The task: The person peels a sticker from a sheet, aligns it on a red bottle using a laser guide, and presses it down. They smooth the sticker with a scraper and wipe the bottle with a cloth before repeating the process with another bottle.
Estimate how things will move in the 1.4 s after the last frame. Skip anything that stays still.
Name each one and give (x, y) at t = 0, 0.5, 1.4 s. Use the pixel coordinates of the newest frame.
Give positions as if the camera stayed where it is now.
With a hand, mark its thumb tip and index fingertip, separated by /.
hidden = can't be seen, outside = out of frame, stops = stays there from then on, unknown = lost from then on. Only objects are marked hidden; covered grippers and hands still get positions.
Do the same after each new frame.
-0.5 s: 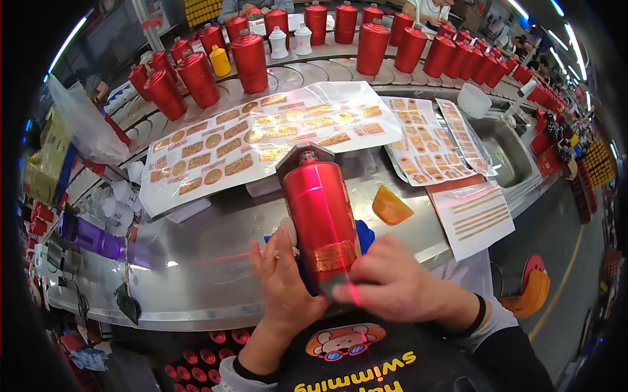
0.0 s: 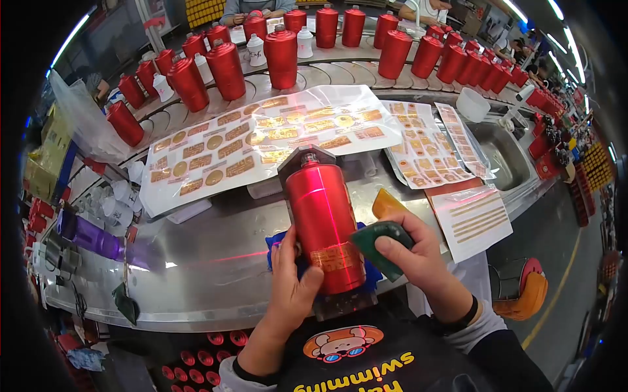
left hand: (327, 274)/(296, 227) (315, 257)/(298, 222) (332, 270)/(295, 224)

